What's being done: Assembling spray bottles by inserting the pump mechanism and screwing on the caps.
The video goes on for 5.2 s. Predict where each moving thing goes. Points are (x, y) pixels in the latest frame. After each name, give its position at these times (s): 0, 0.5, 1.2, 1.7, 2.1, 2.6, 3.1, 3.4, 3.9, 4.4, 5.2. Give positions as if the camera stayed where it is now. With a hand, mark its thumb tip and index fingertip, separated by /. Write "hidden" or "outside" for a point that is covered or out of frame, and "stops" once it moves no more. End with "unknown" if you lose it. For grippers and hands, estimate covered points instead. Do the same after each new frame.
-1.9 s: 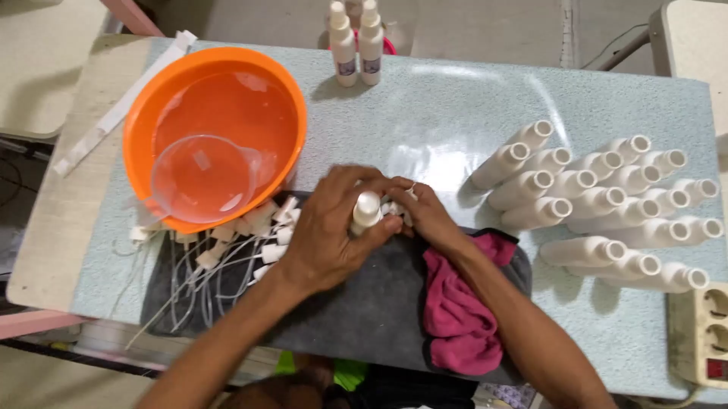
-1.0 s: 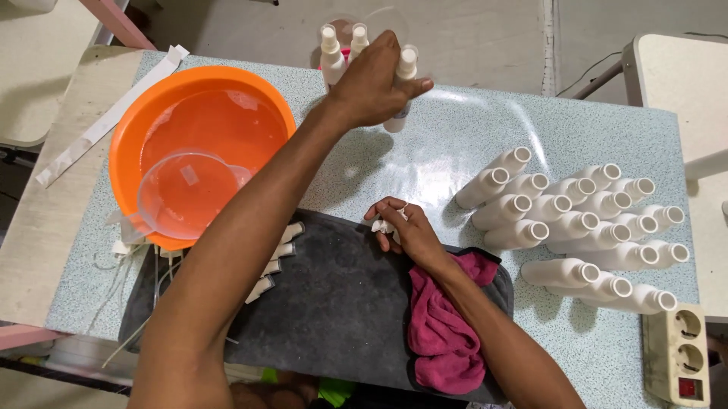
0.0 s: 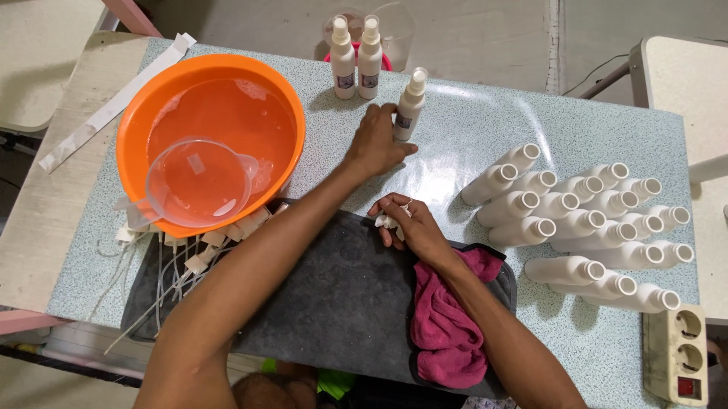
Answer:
white labeled spray bottle with cap: (409, 108) (403, 91) (400, 79) (401, 79) (402, 73) (402, 70) (402, 66) (402, 65) (395, 82) stops
crumpled white tissue: (389, 220) (389, 222) (389, 223) (388, 224) (388, 224) (388, 222) (388, 223) (387, 223) (387, 225) (404, 217) (372, 187)
left hand: (413, 150)/(393, 110) (402, 125)/(387, 109) (398, 136)/(399, 117) (409, 138)/(405, 110) (412, 130)/(406, 103) (412, 129)/(406, 100) (412, 127)/(405, 96) (413, 127)/(406, 94) (408, 139)/(403, 116) (408, 169)/(401, 175) (369, 192)/(376, 176)
right hand: (381, 200)/(368, 213) (386, 197)/(369, 214) (384, 199)/(370, 215) (382, 201)/(370, 217) (380, 203)/(369, 217) (381, 203)/(369, 218) (380, 203)/(369, 218) (380, 204)/(369, 219) (381, 203)/(369, 219) (447, 177)/(385, 194) (429, 179)/(403, 169)

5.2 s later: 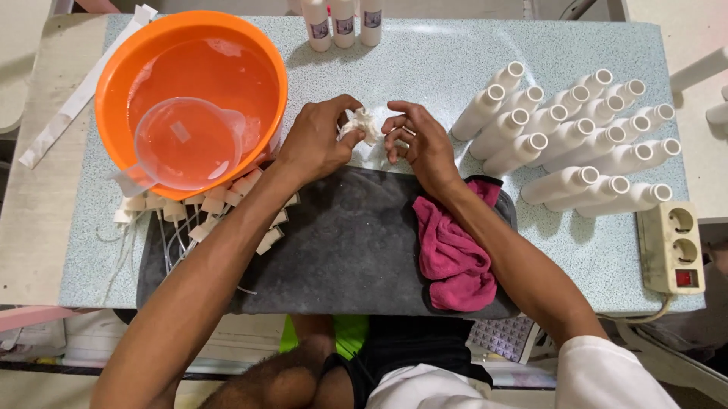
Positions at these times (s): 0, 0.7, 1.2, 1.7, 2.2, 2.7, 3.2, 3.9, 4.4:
crumpled white tissue: (361, 126) (349, 139) (371, 160) (368, 158) (352, 148) (364, 158) (365, 173) (360, 164) (359, 163)
left hand: (358, 132)/(363, 115) (348, 140)/(351, 127) (385, 166)/(384, 159) (359, 157)/(371, 139) (343, 150)/(355, 135) (356, 157)/(364, 153) (358, 171)/(364, 166) (351, 146)/(354, 140) (355, 153)/(356, 147)
right hand: (416, 107)/(388, 106) (530, 240)/(512, 223) (522, 299)/(528, 268) (538, 273)/(528, 255) (386, 220)/(387, 172) (389, 222)/(390, 197) (379, 200)/(380, 194) (420, 191)/(427, 174) (501, 173)/(553, 125)

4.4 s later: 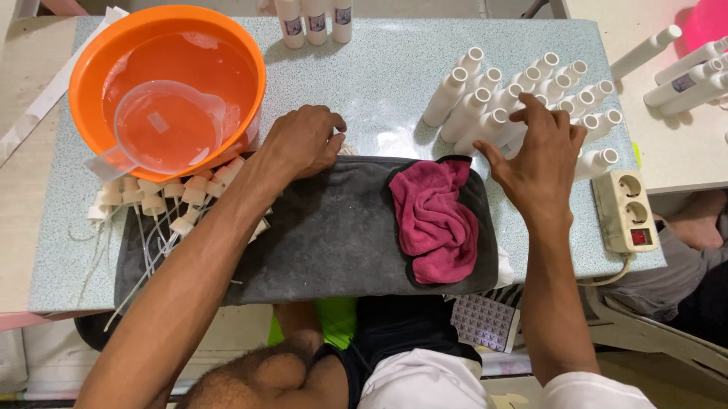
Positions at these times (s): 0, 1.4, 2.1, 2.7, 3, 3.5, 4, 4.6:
crumpled white tissue: (344, 147) (337, 92) (375, 86) (372, 132) (378, 141) (355, 145) (360, 137) (368, 125)
white open bottle with label: (480, 133) (399, 121) (376, 142) (389, 155) (390, 156) (370, 154) (372, 144) (387, 158)
left hand: (339, 137)/(339, 132) (324, 68)/(330, 65) (375, 81)/(374, 75) (337, 161)/(379, 108) (356, 161)/(371, 133) (344, 163)/(338, 139) (339, 141)/(349, 121) (370, 129)/(362, 115)
right hand: (476, 147)/(518, 97) (396, 119)/(413, 80) (374, 117)/(357, 113) (362, 161)/(353, 153) (364, 172)/(355, 164) (350, 168)/(352, 157) (354, 156)/(350, 126) (361, 163)/(355, 142)

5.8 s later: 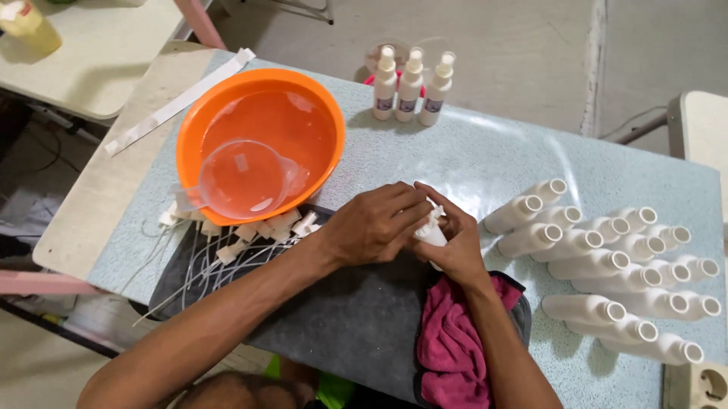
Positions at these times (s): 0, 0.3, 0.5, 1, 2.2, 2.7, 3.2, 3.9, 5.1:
crumpled white tissue: (433, 215) (423, 205) (415, 206) (439, 183) (466, 203) (445, 192) (455, 207) (425, 195) (442, 201)
white open bottle with label: (432, 236) (433, 225) (427, 226) (435, 226) (443, 243) (440, 233) (451, 243) (433, 221) (443, 228)
left hand: (424, 221)/(436, 205) (420, 200)/(414, 206) (410, 207)/(397, 229) (430, 183)/(438, 179) (455, 212)/(463, 194) (433, 202)/(443, 218) (436, 213)/(456, 216) (436, 218)/(422, 206) (437, 217)/(429, 204)
right hand: (407, 244)/(420, 183) (418, 224)/(441, 184) (426, 219)/(431, 192) (417, 217)/(413, 214) (443, 227)/(439, 222) (409, 233)/(415, 236) (452, 268)/(417, 251) (416, 215)/(413, 221) (418, 217)/(428, 236)

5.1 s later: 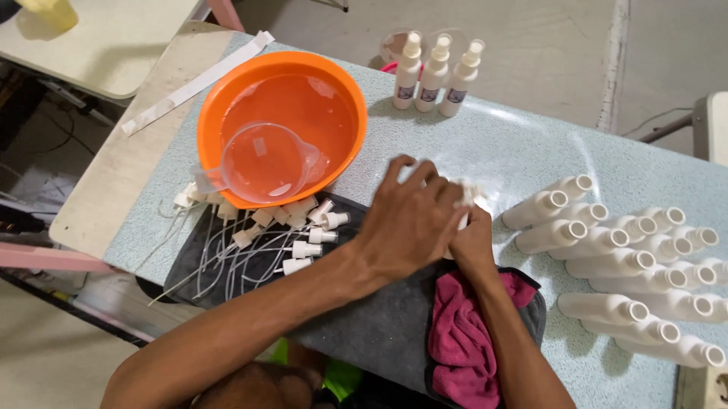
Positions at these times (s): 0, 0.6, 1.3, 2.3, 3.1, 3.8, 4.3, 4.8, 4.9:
crumpled white tissue: (468, 193) (454, 176) (471, 197) (471, 239) (423, 310) (408, 311) (422, 308) hidden hidden
white open bottle with label: (460, 222) (466, 221) (453, 238) (449, 223) (475, 213) (459, 208) (459, 198) stops
white spray pump with tube: (336, 219) (336, 219) (336, 219) (336, 219) (336, 219) (336, 219) (336, 219) (366, 222) (372, 223)
left hand: (461, 209)/(453, 197) (461, 191)/(440, 186) (463, 209)/(458, 199) (462, 245)/(464, 241) (428, 312)/(426, 288) (383, 290)/(384, 278) (416, 313)/(421, 294) (340, 237)/(341, 229) (336, 235)/(337, 227)
right hand: (435, 210)/(443, 230) (507, 192)/(443, 197) (489, 201)/(432, 215) (506, 200)/(428, 188) (475, 196)/(467, 176) (435, 202)/(453, 176) (442, 204)/(461, 185) (442, 207)/(476, 172) (456, 213)/(486, 173)

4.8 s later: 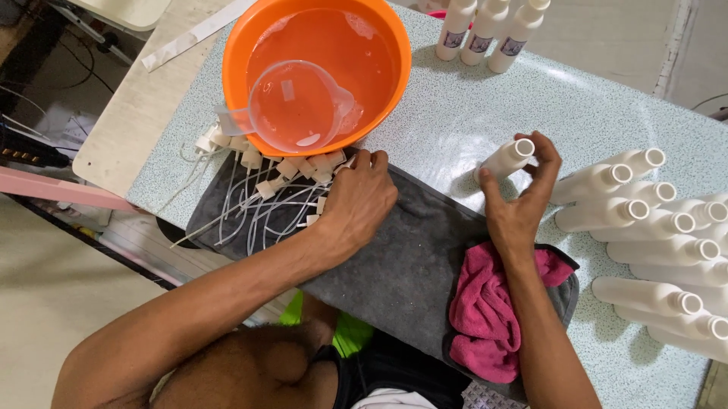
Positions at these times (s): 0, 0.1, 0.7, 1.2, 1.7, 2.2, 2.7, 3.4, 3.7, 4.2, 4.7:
crumpled white tissue: hidden hidden hidden (451, 152) (469, 184) (456, 180) (451, 160) (448, 139) (439, 138) (448, 183) hidden
white spray pump with tube: (396, 184) (403, 185) (449, 192) (459, 175) (450, 196) (449, 196) (445, 194) (450, 185) (454, 184) (444, 215) (443, 214)
left hand: (369, 196)/(371, 188) (364, 194)/(366, 185) (438, 201)/(433, 186) (439, 161)/(465, 139) (465, 183)/(471, 173) (461, 182)/(464, 178) (454, 168)/(457, 159) (447, 134)/(451, 129) (438, 128)/(450, 123) (480, 173)/(430, 198) (468, 165)/(427, 198)
right hand: (486, 173)/(533, 134) (501, 180)/(546, 137) (459, 196)/(451, 193) (462, 185)/(451, 171) (441, 202)/(456, 190) (441, 195)/(458, 187) (435, 197)/(451, 185) (441, 201)/(457, 180) (452, 192)/(444, 174) (460, 203)/(426, 208) (457, 199)/(430, 210)

